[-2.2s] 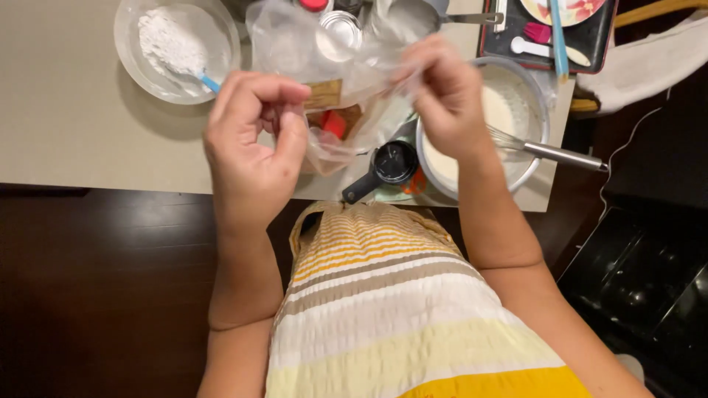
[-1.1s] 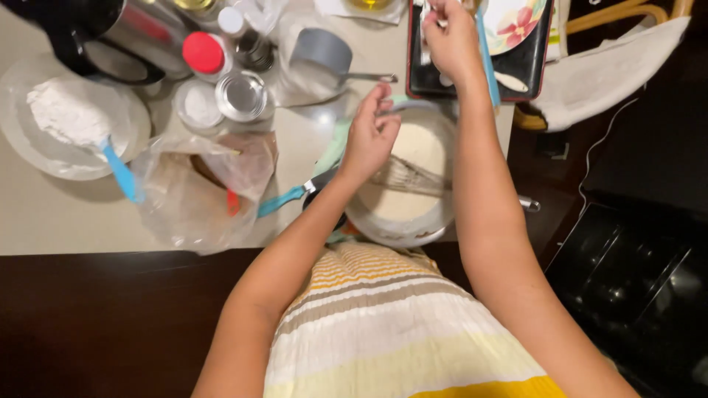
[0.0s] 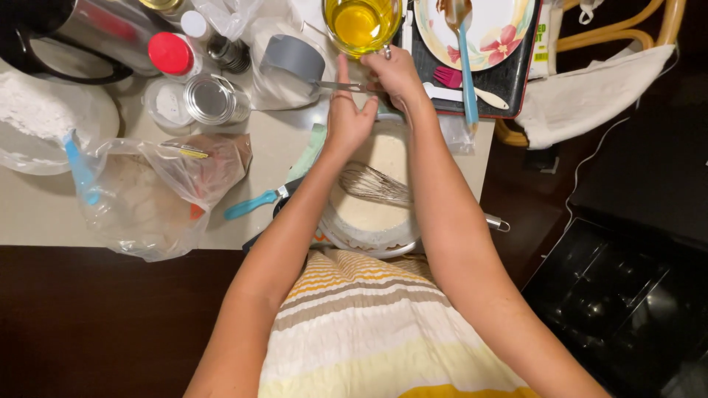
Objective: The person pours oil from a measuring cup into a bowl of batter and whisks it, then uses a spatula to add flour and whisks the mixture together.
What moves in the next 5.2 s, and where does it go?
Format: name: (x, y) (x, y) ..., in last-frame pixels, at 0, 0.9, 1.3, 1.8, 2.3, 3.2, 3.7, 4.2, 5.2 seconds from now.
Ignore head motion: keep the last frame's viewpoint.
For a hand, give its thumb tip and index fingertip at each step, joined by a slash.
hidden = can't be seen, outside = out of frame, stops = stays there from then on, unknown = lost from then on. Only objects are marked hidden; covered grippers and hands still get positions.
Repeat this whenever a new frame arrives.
black measuring cup: (294, 245) (294, 245) (284, 246) (277, 247) (287, 258) (324, 247) (327, 247) (329, 250) (323, 237)
glass measuring jug of oil: (362, 22) (365, 62) (415, 162) (401, 226) (384, 265) (389, 262) (392, 264) (392, 267) (395, 255)
left hand: (372, 99)/(338, 54) (240, 229)/(239, 218) (274, 259)/(261, 242) (257, 255)/(257, 250) (268, 261)/(264, 256) (310, 252)/(304, 248) (312, 252)/(305, 247) (313, 255)/(307, 250) (305, 240)/(300, 241)
right hand: (366, 58)/(367, 60) (404, 68)/(417, 79) (454, 182)/(458, 204) (421, 264)/(418, 263) (417, 288)/(432, 299) (431, 283)/(436, 284) (430, 285)/(434, 283) (430, 287)/(433, 285) (419, 279)/(426, 284)

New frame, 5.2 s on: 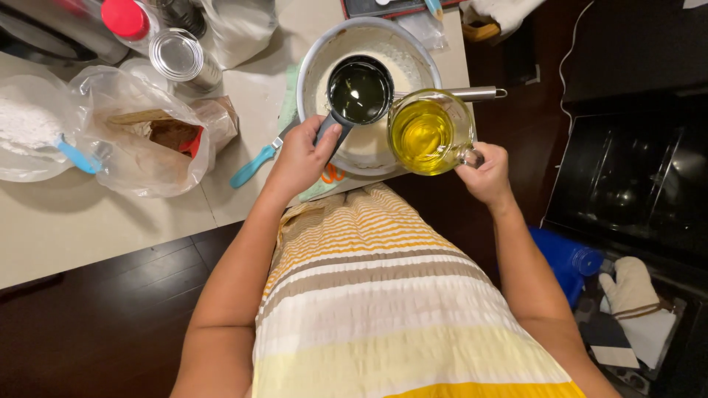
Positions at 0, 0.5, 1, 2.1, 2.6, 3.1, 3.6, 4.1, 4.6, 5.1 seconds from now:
black measuring cup: (358, 92) (291, 124) (295, 145) (291, 107) (254, 154) (273, 161) (291, 160) (256, 169) stops
glass measuring jug of oil: (430, 132) (429, 50) hidden hidden hidden hidden hidden hidden hidden hidden
metal whisk: (459, 94) (459, 94) (459, 94) (459, 94) (459, 94) (459, 94) (384, 97) (362, 88) (358, 73) (363, 78)
left hand: (338, 128)/(333, 137) (276, 168)/(278, 163) (281, 181)/(281, 177) (277, 143)/(276, 141) (245, 191)/(248, 189) (264, 193)/(264, 190) (280, 192)/(277, 188) (289, 189)/(278, 170) (291, 186)/(270, 159) (294, 181)/(271, 155)
right hand: (459, 162)/(466, 165) (462, 100)/(457, 98) unknown

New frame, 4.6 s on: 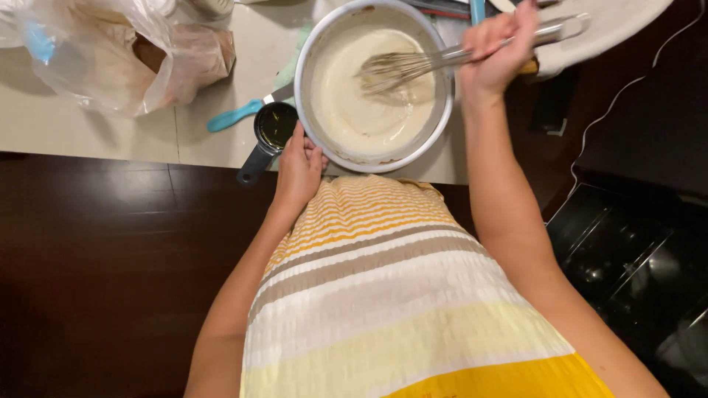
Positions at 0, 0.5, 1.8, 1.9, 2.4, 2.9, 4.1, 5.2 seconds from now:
metal whisk: (456, 55) (462, 61) (442, 69) (458, 55) (458, 67) (453, 73) (459, 53) (466, 57)
right hand: (532, 13)/(509, 44) (537, 7)/(510, 46) (509, 8)/(495, 40) outside/(514, 36) (527, 2)/(511, 39) (520, 16)/(503, 46) (534, 2)/(515, 31) (538, 6)/(520, 38)

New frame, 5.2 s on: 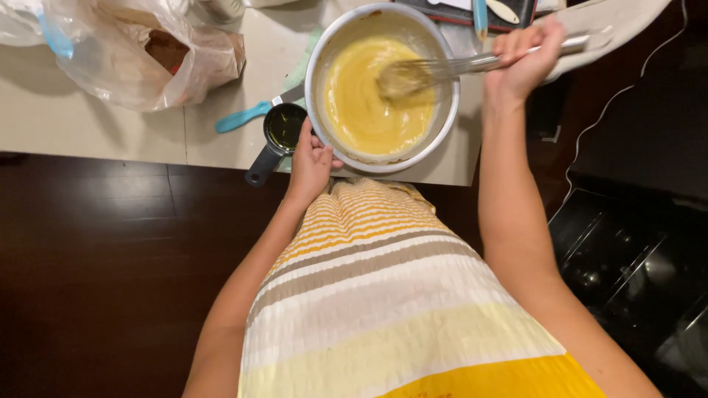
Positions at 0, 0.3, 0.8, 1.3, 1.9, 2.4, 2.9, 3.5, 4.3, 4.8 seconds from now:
metal whisk: (473, 64) (467, 68) (481, 54) (462, 48) (448, 55) (452, 42) (377, 68) (474, 52) (476, 56) (469, 72)
right hand: (545, 17)/(526, 47) (547, 31)/(529, 58) (563, 11)/(538, 37) (533, 6)/(516, 35) (528, 8)/(514, 36) outside/(503, 25) (412, 23)/(412, 47) outside/(517, 34) (545, 11)/(525, 40) (541, 30)/(522, 56)

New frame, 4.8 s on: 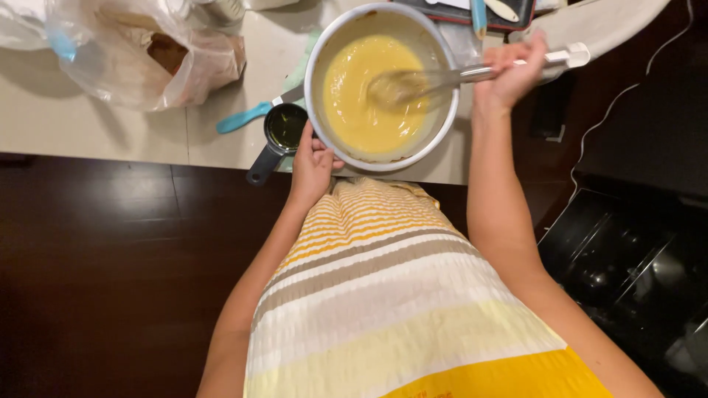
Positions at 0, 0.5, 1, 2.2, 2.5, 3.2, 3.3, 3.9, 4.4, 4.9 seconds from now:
black measuring cup: (284, 128) (284, 128) (284, 128) (285, 120) (323, 103) (342, 87) (340, 90) (341, 88) (342, 88) (355, 89)
metal whisk: (465, 75) (440, 99) (434, 113) (434, 113) (437, 107) (453, 92) (467, 81) (450, 88) (456, 97) (460, 88)
left hand: (331, 151)/(312, 120) (286, 161)/(286, 145) (259, 163)/(256, 154) (276, 162)/(277, 156) (297, 145)/(293, 140) (314, 126)/(303, 119) (314, 127)/(303, 120) (320, 124)/(309, 115) (321, 124)/(311, 112) (326, 124)/(316, 113)
right hand: (537, 32)/(519, 58) (492, 94)/(485, 97) (406, 164)/(403, 167) (479, 126)/(475, 150) (522, 90)/(495, 101) (536, 33)/(511, 59) (539, 31)/(515, 57) (528, 39)/(504, 70) (513, 48)/(491, 74) (495, 26)/(481, 53)

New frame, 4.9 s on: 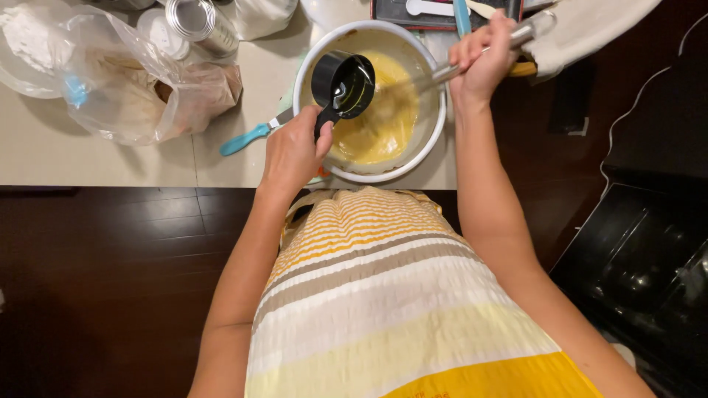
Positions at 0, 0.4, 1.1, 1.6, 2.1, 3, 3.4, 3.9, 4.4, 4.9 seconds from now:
black measuring cup: (343, 84) (341, 81) (342, 77) (343, 75) (344, 74) (349, 72) (350, 67) (351, 67) (346, 73) (341, 72)
metal whisk: (440, 75) (424, 80) (446, 68) (451, 77) (442, 88) (442, 71) (434, 91) (425, 88) (429, 91) (416, 93)
right hand: (491, 17)/(479, 45) (488, 22)/(478, 50) (503, 19)/(488, 49) (504, 22)/(490, 51) (499, 27)/(487, 61) (501, 28)/(486, 59) (498, 27)/(486, 56) (491, 31)/(481, 59) (477, 65)/(474, 69) (433, 3)/outside

